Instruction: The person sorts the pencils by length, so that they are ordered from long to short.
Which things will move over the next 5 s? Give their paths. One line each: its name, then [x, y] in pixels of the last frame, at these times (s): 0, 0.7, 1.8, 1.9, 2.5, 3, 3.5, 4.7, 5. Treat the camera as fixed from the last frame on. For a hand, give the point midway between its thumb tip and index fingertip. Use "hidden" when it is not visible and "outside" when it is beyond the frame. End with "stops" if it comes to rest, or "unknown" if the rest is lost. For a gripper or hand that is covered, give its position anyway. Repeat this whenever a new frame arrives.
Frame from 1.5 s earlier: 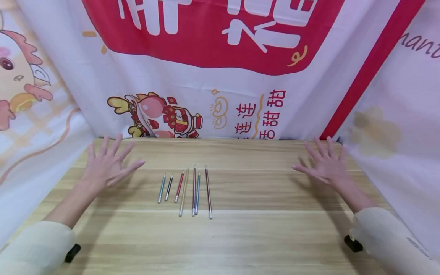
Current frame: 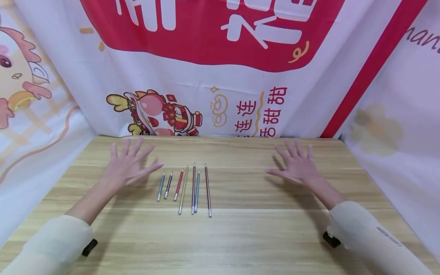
long red and black striped pencil: [208, 190] [208, 190] [208, 190] [208, 190] [208, 190] [208, 190] [213, 191] [224, 189] [227, 188]
left hand: [154, 154] [164, 157] [171, 162] [173, 161] [177, 161] [181, 163] [186, 163] [193, 169] [194, 170]
right hand: [268, 157] [254, 160] [225, 171] [222, 171] [207, 178] [201, 182] [204, 186] [215, 181] [219, 180]

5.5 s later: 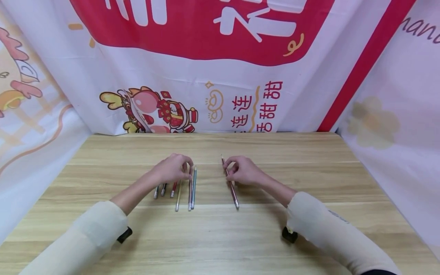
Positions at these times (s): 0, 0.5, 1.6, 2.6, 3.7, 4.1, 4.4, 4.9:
long red and black striped pencil: [230, 183] [238, 179] [257, 176] [270, 172] [276, 172] stops
long red and black striped pencil: [190, 186] [190, 186] [190, 186] [188, 185] [188, 181] [198, 179] [206, 177] [223, 175]
left hand: [190, 171] [190, 172] [192, 174] [191, 175] [191, 171] [200, 168] [208, 166] [224, 165]
right hand: [222, 174] [230, 171] [250, 167] [263, 164] [269, 164] [270, 167] stops

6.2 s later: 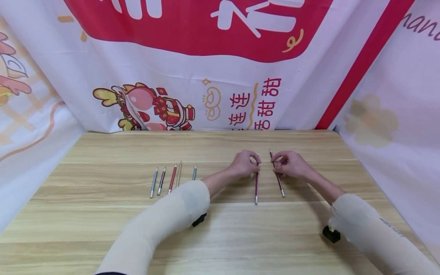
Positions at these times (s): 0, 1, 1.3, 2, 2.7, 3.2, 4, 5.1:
long red and black striped pencil: [256, 177] [264, 174] [265, 174] [267, 173] [267, 173] [266, 173] [263, 176] [263, 176]
left hand: [256, 167] [263, 164] [264, 163] [265, 164] [265, 164] [262, 163] [253, 162] [224, 161]
right hand: [269, 166] [271, 166] [271, 166] [272, 166] [271, 166] [271, 165] [269, 161] [257, 162]

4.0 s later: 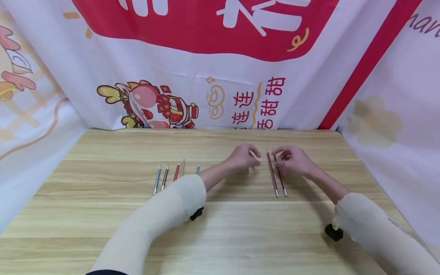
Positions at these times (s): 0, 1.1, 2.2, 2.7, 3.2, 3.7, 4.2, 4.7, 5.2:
yellow pencil: [183, 169] [183, 169] [183, 169] [183, 169] [183, 169] [183, 169] [183, 169] [175, 186] [179, 185]
left hand: [256, 161] [228, 160] [195, 159] [186, 159] [179, 161] [175, 161] stops
right hand: [272, 160] [260, 162] [237, 165] [220, 167] [202, 169] [189, 168] [180, 170] [174, 176] [178, 176]

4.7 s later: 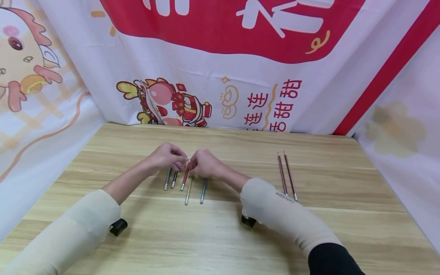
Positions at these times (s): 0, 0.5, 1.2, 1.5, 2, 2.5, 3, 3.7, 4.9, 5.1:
yellow pencil: [190, 182] [194, 181] [197, 180] [195, 180] [197, 178] [202, 176] [212, 176] [226, 176] [243, 175] [246, 174]
left hand: [183, 159] [184, 158] [184, 157] [184, 156] [186, 157] [192, 158] [197, 158] [203, 165] [208, 170] [208, 170]
right hand: [186, 173] [189, 173] [193, 172] [192, 171] [192, 168] [196, 165] [204, 165] [217, 165] [235, 164] [237, 163]

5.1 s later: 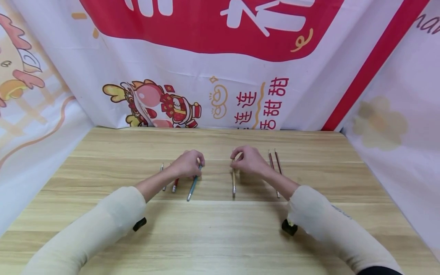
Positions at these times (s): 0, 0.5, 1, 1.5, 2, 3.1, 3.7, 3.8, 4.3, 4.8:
yellow pencil: [234, 173] [240, 172] [247, 172] [254, 173] [258, 173] [266, 174] stops
longer teal pencil: [195, 182] [193, 180] [198, 177] [208, 176] [214, 178] [228, 178] [235, 177] [236, 177] [241, 178] [246, 178]
left hand: [199, 171] [200, 171] [204, 169] [212, 168] [218, 168] [231, 166] [237, 165] [237, 165] [242, 166] [246, 166]
right hand: [228, 163] [234, 162] [241, 163] [248, 164] [252, 165] [259, 167] stops

